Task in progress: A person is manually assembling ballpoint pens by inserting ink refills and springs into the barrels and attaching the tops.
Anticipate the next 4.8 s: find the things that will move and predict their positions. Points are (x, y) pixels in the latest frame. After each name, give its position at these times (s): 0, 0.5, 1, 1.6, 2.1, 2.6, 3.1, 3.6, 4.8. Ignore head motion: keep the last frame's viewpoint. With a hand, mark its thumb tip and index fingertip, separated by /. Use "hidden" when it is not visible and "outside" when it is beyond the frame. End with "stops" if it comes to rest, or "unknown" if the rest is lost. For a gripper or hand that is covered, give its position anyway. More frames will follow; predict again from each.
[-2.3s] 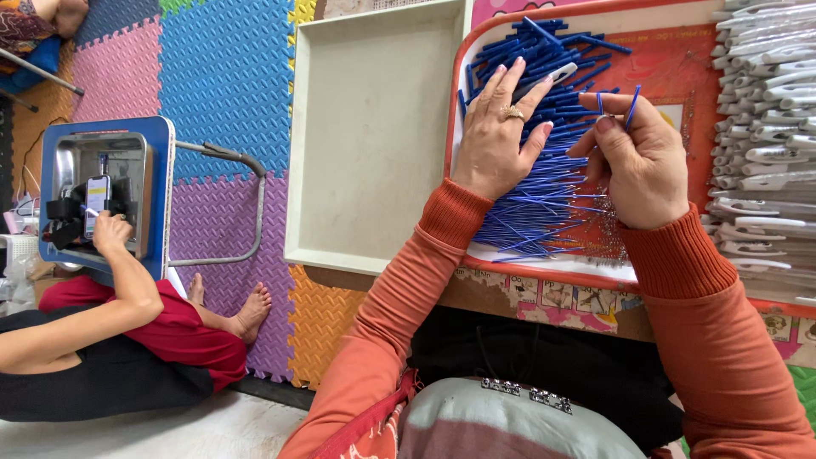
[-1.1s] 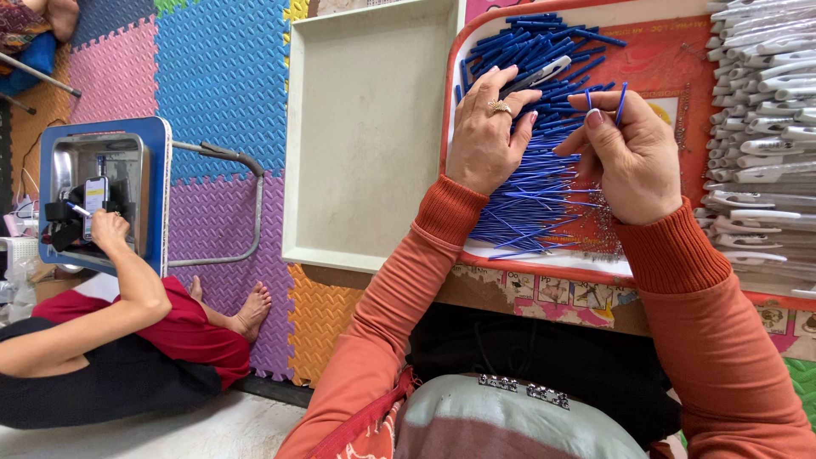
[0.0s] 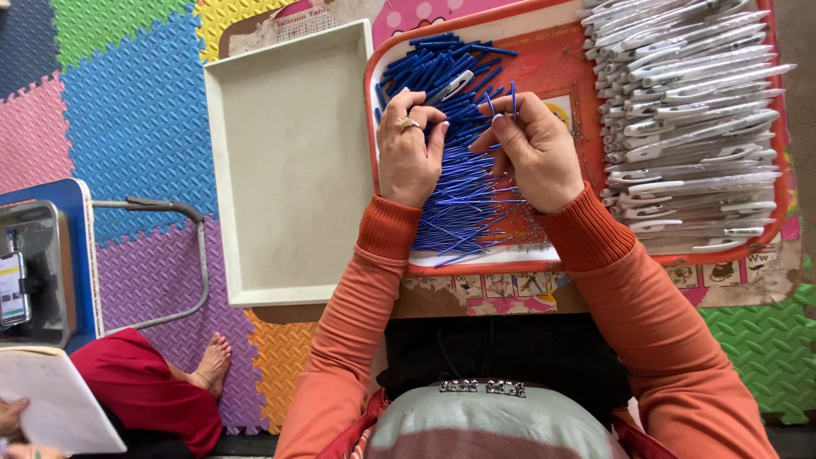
clear pen barrel with white clip: (449, 88) (448, 87) (449, 91) (446, 96) (456, 100) (456, 111) (467, 121) (475, 126) (476, 129)
thin blue ink refill: (514, 99) (542, 84) (550, 84) (525, 101) (526, 107) (546, 113) (543, 115) (565, 111) (536, 116)
thin blue ink refill: (490, 105) (513, 87) (516, 88) (493, 105) (460, 147) stops
left hand: (443, 122)/(441, 117) (429, 112)/(430, 111) (428, 112)/(427, 102) (425, 113)/(426, 100) (436, 120)/(438, 100) (443, 127)/(443, 112) (457, 135)/(456, 123) (461, 140)/(465, 123) (464, 142)/(465, 123)
right hand: (498, 116)/(487, 115) (522, 109)/(513, 77) (522, 109)/(519, 85) (510, 128)/(498, 90) (516, 102)/(496, 91) (538, 133)/(548, 133) (539, 146)/(551, 138) (529, 103)/(541, 118) (595, 101)/(562, 77)

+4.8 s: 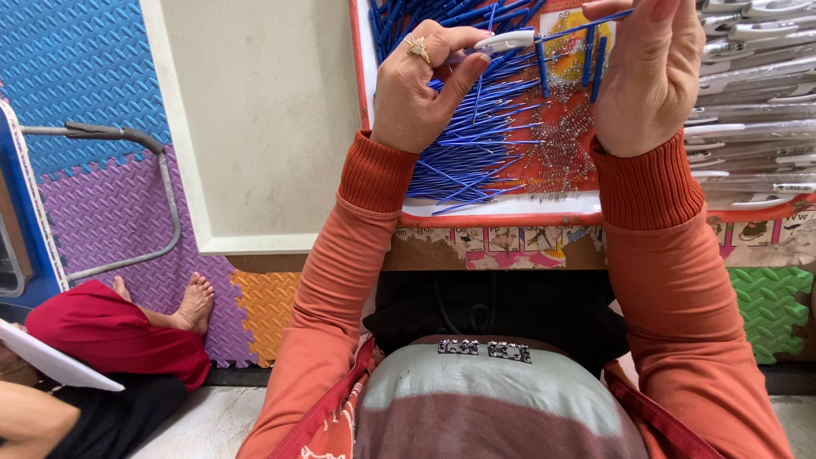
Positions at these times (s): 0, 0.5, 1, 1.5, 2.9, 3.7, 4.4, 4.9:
clear pen barrel with white clip: (498, 43) (499, 44) (492, 33) (487, 30) (495, 39) (507, 35) (507, 40) (511, 43)
thin blue ink refill: (584, 27) (560, 30) hidden hidden hidden hidden hidden hidden
dark blue pen plunger: (542, 68) (542, 68) (542, 68) (551, 23) (552, 19) (545, 21) hidden hidden
right hand: (675, 3)/outside (595, 10)/outside (577, 10)/(587, 33) (562, 30)/(561, 28) outside/(594, 2) (543, 20)/(556, 15) (545, 17)/(547, 23) (547, 23)/(548, 29)

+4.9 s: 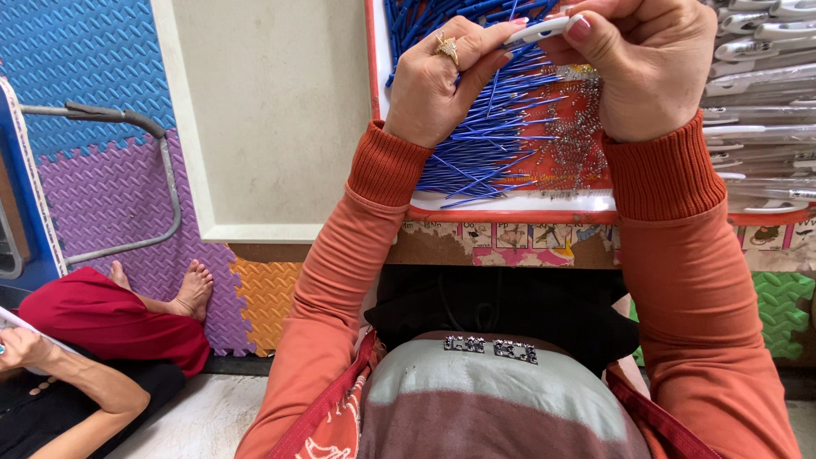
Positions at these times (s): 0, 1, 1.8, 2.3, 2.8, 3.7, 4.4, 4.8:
clear pen barrel with white clip: (530, 33) (528, 31) (526, 27) outside hidden hidden hidden hidden
thin blue ink refill: (496, 77) (496, 77) (496, 77) (496, 77) (496, 77) (496, 77) (496, 77) (533, 52)
left hand: (504, 56)/(516, 22) (503, 54)/(515, 20) (499, 48)/(510, 13) outside/(296, 6) outside (482, 21)/outside (453, 21)/(445, 6) (465, 28)/(455, 20)
right hand: (569, 13)/(569, 19) (569, 7)/(568, 18) outside/(579, 20) outside/(633, 11) outside unknown

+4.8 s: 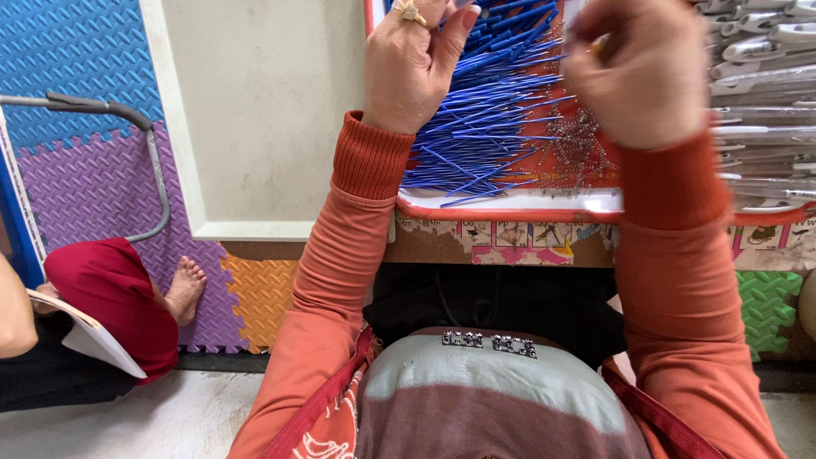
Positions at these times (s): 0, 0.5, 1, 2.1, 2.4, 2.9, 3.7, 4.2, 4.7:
thin blue ink refill: (553, 39) (587, 24) (590, 7) (542, 73) (577, 39) (532, 52) (640, 25) (601, 30) (615, 20)
clear pen barrel with white clip: hidden (467, 6) (514, 34) (493, 9) (499, 13) (504, 12) (511, 32) (507, 40) (504, 42)
left hand: (470, 22)/(460, 14) (475, 28)/(467, 0) (506, 50)/(513, 9) (487, 35)/outside (489, 37)/outside (492, 37)/outside (506, 49)/(510, 7) (507, 53)/(507, 29) (508, 53)/(507, 33)
right hand: (578, 49)/(574, 38) (583, 56)/(604, 49) (577, 21)/(584, 35) (538, 111)/(562, 105) (567, 81)/(580, 85) (532, 78)/(537, 61) (561, 17)/(579, 20) (686, 3)/outside (657, 9)/outside

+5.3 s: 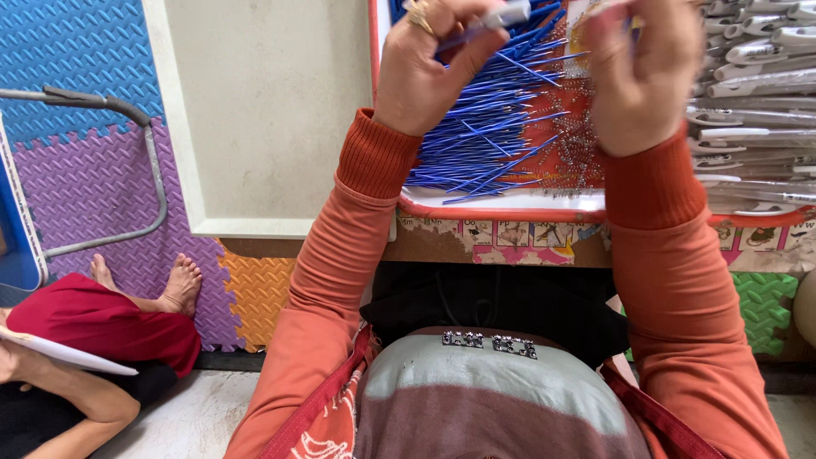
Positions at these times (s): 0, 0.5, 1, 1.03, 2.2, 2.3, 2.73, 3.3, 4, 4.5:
clear pen barrel with white clip: (493, 20) (463, 13) (503, 27) (504, 27) (528, 28) (531, 29) (540, 17) (546, 21) (551, 21) (539, 15)
dark blue pen plunger: hidden (530, 36) (578, 22) (577, 22) (566, 15) (571, 15) hidden hidden hidden hidden
left hand: (498, 42)/(492, 12) (485, 23)/(469, 4) (508, 48)/(509, 19) (509, 49)/(510, 20) (508, 48)/(525, 10) stops
right hand: (597, 15)/(602, 21) (542, 47)/(536, 40) (592, 1)/outside (592, 1)/outside (565, 10)/(571, 6) (570, 7)/(578, 6) outside outside/(600, 18) outside/(606, 12) outside/(612, 7)

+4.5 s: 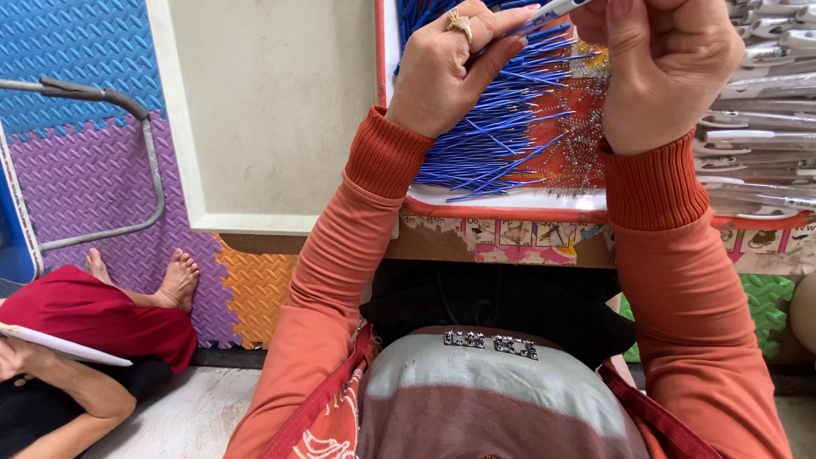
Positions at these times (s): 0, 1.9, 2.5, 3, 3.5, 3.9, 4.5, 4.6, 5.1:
clear pen barrel with white clip: (548, 13) outside stops
thin blue ink refill: hidden hidden (524, 52) (536, 35) (535, 40) (524, 48) (537, 46) (537, 45) (528, 27)
left hand: (516, 41)/(528, 7) (492, 44)/(499, 24) (521, 50)/(515, 44) (510, 37)/(504, 30) (511, 41)/(507, 32) (507, 45)/(501, 38) (507, 42)/(502, 35) (507, 42)/(503, 35) (506, 32)/(506, 24)
right hand: outside/(619, 6) (609, 27)/(633, 2) (532, 50)/(530, 43) outside outside/(737, 18) unknown

